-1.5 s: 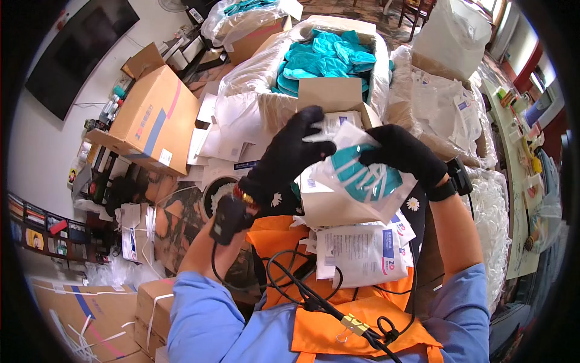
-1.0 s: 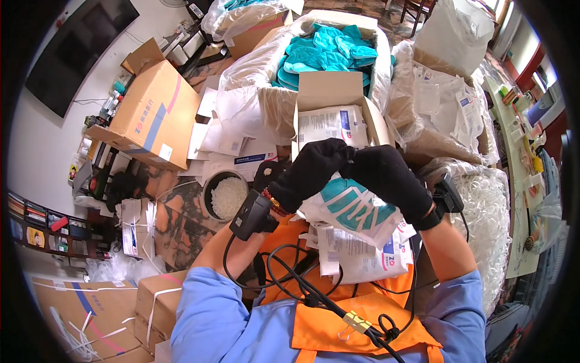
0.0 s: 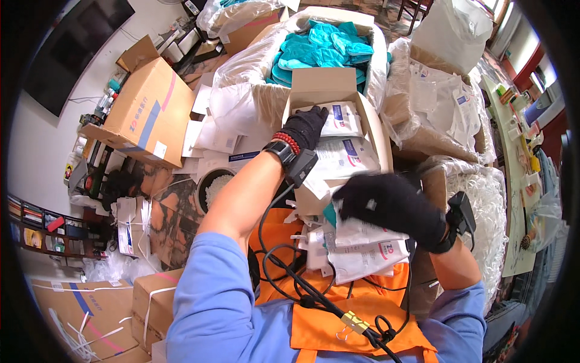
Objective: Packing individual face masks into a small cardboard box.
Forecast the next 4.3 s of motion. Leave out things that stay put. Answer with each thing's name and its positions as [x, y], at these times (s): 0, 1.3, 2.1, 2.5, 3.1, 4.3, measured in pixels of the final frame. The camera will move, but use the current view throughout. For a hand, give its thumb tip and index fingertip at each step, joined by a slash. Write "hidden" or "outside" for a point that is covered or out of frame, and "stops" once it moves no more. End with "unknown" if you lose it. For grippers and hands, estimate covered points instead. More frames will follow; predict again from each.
teal mask in a printed pouch: [328, 121] [335, 143] [337, 203] [339, 222] [338, 212] [338, 212]
white and clear mask pouch: hidden hidden [336, 140] [336, 140] [328, 126] [344, 153]
left hand: [313, 132]/[323, 111] [323, 108]/[322, 108] [334, 128]/[323, 117] [317, 184]/[322, 149] [305, 139]/[309, 121] [334, 119]/[332, 119]
right hand: [349, 214]/[340, 196] [335, 125]/[334, 113] [345, 224]/[338, 213] [342, 244]/[353, 228] [347, 156]/[349, 121] [337, 135]/[339, 132]

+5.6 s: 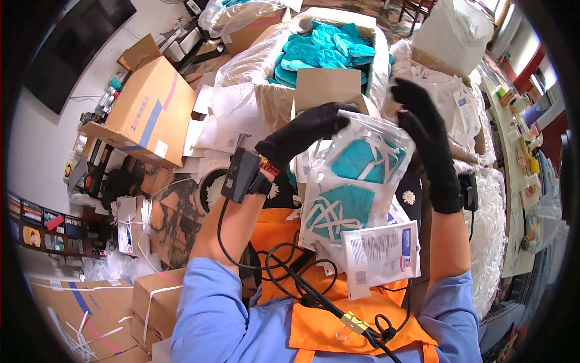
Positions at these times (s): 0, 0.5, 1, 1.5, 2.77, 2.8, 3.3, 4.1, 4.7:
teal mask in a printed pouch: [340, 211] [340, 211] [340, 211] [340, 211] [347, 215] [346, 218] [367, 184] hidden hidden
white and clear mask pouch: [364, 159] [363, 140] [362, 117] [368, 103] hidden hidden hidden hidden hidden
teal folded mask with white straps: [366, 161] [363, 141] [354, 138] [364, 118] [322, 120] stops
bunch of printed mask pouches: [381, 256] [381, 256] [381, 256] [381, 256] [381, 256] [381, 256] [376, 219] [399, 199] [365, 127]
left hand: [348, 121]/[353, 121] [341, 131]/[341, 113] [321, 144]/[313, 104] [344, 137]/[344, 122] [353, 204]/[347, 182] [354, 206]/[347, 184] [373, 203]/[364, 166] [348, 146]/[361, 125] [319, 119]/[318, 103]
right hand: [399, 113]/[400, 83] [395, 157]/[393, 151] [408, 114]/[407, 111] [409, 105]/[407, 102] [426, 238]/[418, 210] [422, 250]/[416, 216] [408, 207]/[411, 196] [447, 188]/[448, 159] [403, 133]/[403, 128]

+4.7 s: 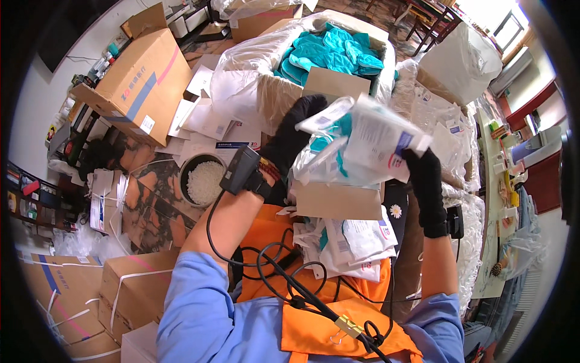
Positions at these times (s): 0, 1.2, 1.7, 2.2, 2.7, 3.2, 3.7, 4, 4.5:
small open cardboard box: [337, 152] [337, 152] [337, 152] [337, 152] [337, 152] [337, 152] [338, 148] [347, 145] [343, 150]
bunch of printed mask pouches: [376, 138] [391, 148] [392, 152] [421, 138] [415, 128] [408, 131] [480, 120] [457, 129] [448, 134]
bunch of teal folded masks: [331, 136] [381, 122] [378, 132] [340, 127] [342, 133] [339, 149] [342, 158] [350, 150] [352, 147]
left hand: [327, 121]/[328, 104] [351, 129]/[349, 128] [358, 140]/[359, 141] [343, 129]/[341, 115] [353, 140]/[356, 119] [363, 123]/[370, 106] [330, 151]/[325, 115] [331, 163]/[346, 126] [346, 170]/[354, 138]
right hand: [406, 150]/[406, 145] [428, 153]/[428, 145] [421, 149]/[420, 142] [444, 153]/[443, 144] [435, 160]/[441, 145] [420, 164]/[422, 151] [475, 142]/[479, 133] [472, 136]/[478, 142] [392, 253]/[395, 211]

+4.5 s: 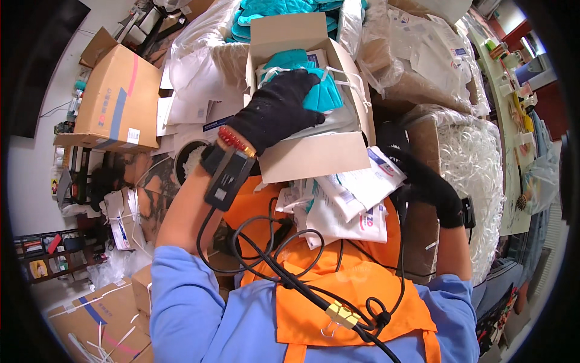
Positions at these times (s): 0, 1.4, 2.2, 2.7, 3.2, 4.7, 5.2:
small open cardboard box: [306, 98] [294, 92] stops
bunch of printed mask pouches: [361, 186] [359, 129] [298, 67] [310, 91] [314, 54] [387, 42] [425, 54]
bunch of teal folded masks: hidden [352, 138] [310, 84] [323, 104] [333, 55] [313, 56] [308, 65]
left hand: [318, 118]/[317, 80] [331, 123]/[325, 102] [286, 40]/[271, 12] [297, 37]/[293, 37] [235, 56]/[252, 49] [284, 77]/[278, 74] [296, 70]/[268, 42]
right hand: [397, 202]/[391, 152] [401, 201]/[405, 163] [309, 59]/[319, 22] [317, 63]/[320, 39] [356, 26]/[361, 27] [433, 52]/[427, 52] [450, 95]/[453, 67]

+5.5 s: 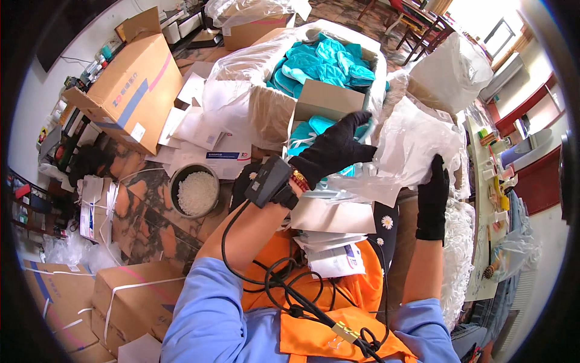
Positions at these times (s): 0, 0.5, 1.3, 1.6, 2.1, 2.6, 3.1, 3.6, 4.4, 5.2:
bunch of printed mask pouches: [415, 145] [429, 161] [422, 119] [434, 119] [468, 131] [455, 120] [415, 133] [425, 134] stops
teal folded mask with white straps: hidden [355, 198] [408, 181] [400, 154] [359, 163] [354, 167] [337, 180] [341, 176] [358, 178] [358, 178]
bunch of printed mask pouches: [333, 258] [333, 258] [333, 258] [333, 258] [333, 258] [333, 258] [333, 258] [333, 258] [344, 251] [322, 224]
left hand: [375, 152]/[369, 115] [375, 154]/[374, 146] [384, 194]/[392, 168] [379, 170]/[389, 160] [338, 171]/[336, 157] [331, 185]/[339, 146] [329, 193]/[332, 159] [335, 194]/[333, 160] [350, 164]/[347, 139] [351, 193]/[347, 184]
right hand: [424, 176]/[434, 154] [428, 174]/[420, 162] [421, 154]/[409, 144] [437, 153]/[425, 147] [476, 161]/[468, 156] [446, 139]/[468, 133] [403, 169]/[411, 152] [419, 189]/[423, 186] [369, 282]/[372, 240] [351, 231]/[357, 205]

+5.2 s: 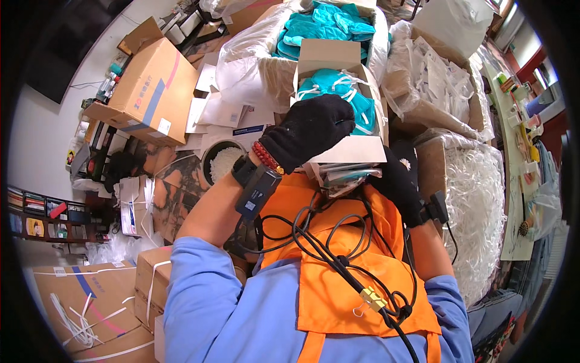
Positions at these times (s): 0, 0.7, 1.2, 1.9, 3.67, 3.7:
bunch of printed mask pouches: [346, 175] [425, 141] [362, 89] [355, 85] [386, 75] [386, 73]
bunch of teal folded masks: hidden [427, 141] [347, 89] [339, 86] [329, 87] [334, 87]
left hand: [353, 128]/[349, 120] [408, 104]/[398, 84] [339, 85]/[336, 80] [336, 87]/[330, 52] [339, 102]/[324, 68] [340, 100]/[327, 67]
right hand: [370, 175]/[371, 147] [465, 154]/[473, 135] [402, 78]/[417, 37] [363, 79]/[366, 72] [421, 70]/[412, 75] [422, 68]/[411, 73]

